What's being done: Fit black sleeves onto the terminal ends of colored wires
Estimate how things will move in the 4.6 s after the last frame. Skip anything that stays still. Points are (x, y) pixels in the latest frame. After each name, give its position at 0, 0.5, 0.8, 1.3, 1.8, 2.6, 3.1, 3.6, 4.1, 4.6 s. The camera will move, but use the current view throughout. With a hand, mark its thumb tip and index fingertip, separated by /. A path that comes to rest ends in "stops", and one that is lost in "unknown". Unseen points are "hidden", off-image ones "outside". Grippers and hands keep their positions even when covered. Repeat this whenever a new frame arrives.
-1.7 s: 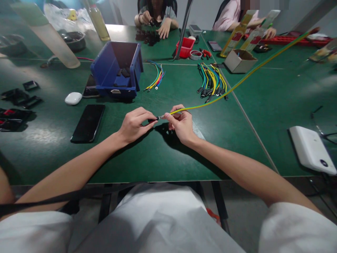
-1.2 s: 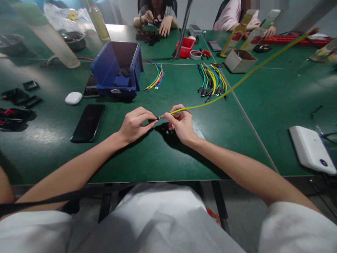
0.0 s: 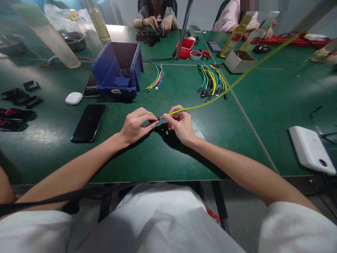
yellow-green wire: (230, 89) (230, 89) (229, 90) (236, 97) (231, 91) (221, 90) (231, 93) (212, 92) (214, 90) (222, 93)
right hand: (163, 114)/(171, 114) (161, 115)/(170, 115) (161, 116)/(170, 115) (161, 116)/(169, 116) (160, 117)/(169, 117) (160, 118)/(167, 118) (159, 118)/(165, 119) stops

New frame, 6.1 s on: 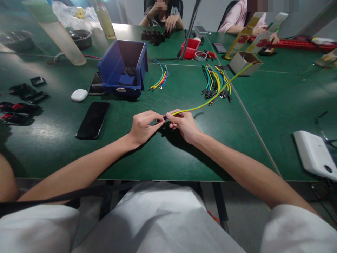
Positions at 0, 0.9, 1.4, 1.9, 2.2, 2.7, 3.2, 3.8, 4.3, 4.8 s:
yellow-green wire: (218, 94) (217, 94) (203, 88) (193, 83) (194, 82) (192, 82) (188, 81) (188, 83) (196, 77) (194, 69)
right hand: (165, 115)/(167, 116) (166, 113)/(169, 117) (168, 108)/(171, 115) (169, 108)/(173, 116) (168, 109)/(173, 116) (168, 109)/(173, 116) (169, 113)/(172, 117) (167, 116)/(166, 110) (167, 118)/(166, 110) (167, 114)/(172, 106)

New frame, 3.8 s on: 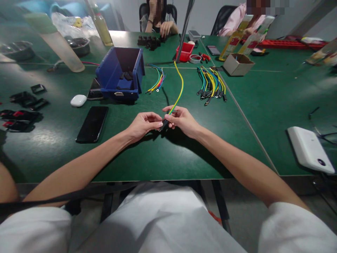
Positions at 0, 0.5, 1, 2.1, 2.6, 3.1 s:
yellow-green wire: (182, 86) (189, 80) (187, 72) (172, 66) (176, 64) (182, 62)
black sleeve: (165, 124) (164, 124) (164, 123) (168, 122) (173, 117) (178, 112)
left hand: (164, 126)/(161, 122) (165, 126)/(160, 123) (167, 126)/(160, 124) (166, 122)/(161, 121) (117, 62)/(124, 70) (135, 87)/(129, 80)
right hand: (163, 117)/(163, 112) (163, 119)/(163, 112) (164, 115)/(169, 108) (168, 114)/(169, 95) (173, 108)/(174, 92) (177, 104)/(179, 88)

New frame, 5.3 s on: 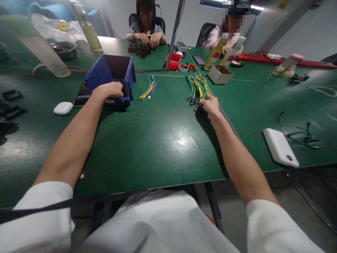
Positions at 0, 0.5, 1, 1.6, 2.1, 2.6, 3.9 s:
left hand: (121, 98)/(120, 94) (121, 97)/(121, 95) (121, 97)/(121, 94) (125, 90)/(125, 87) (126, 91)/(125, 89) (126, 91)/(125, 90) (128, 91)/(128, 85)

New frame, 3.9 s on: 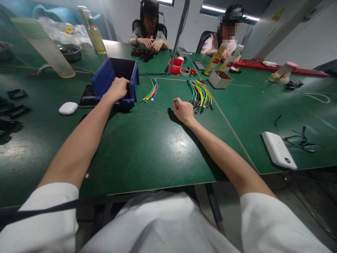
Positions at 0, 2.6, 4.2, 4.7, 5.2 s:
blue wire with ring terminal: (156, 83) (160, 78) (171, 73) (177, 77) (178, 87)
right hand: (175, 104)/(174, 103) (161, 89)/(163, 90) (168, 92)/(173, 95) (169, 100)/(175, 102) (169, 110)/(174, 113)

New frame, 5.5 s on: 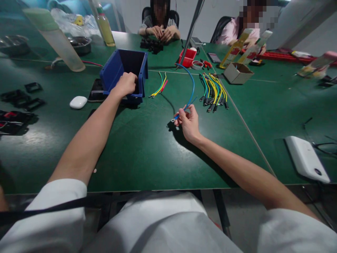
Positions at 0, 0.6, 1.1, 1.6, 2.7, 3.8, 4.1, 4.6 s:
blue wire with ring terminal: (193, 81) (197, 80) (200, 80) (200, 79) (201, 87) stops
black sleeve: hidden hidden (133, 78) (139, 89) (160, 124) (163, 125) stops
left hand: (139, 86)/(136, 83) (136, 77)/(134, 75) (131, 74)/(128, 69) (141, 91)/(138, 89) (161, 126)/(161, 124) (164, 127)/(164, 126) stops
right hand: (180, 108)/(184, 111) (179, 109)/(183, 111) (179, 110)/(182, 111) (179, 109)/(182, 110) (180, 110)/(183, 112) (176, 114)/(180, 115) stops

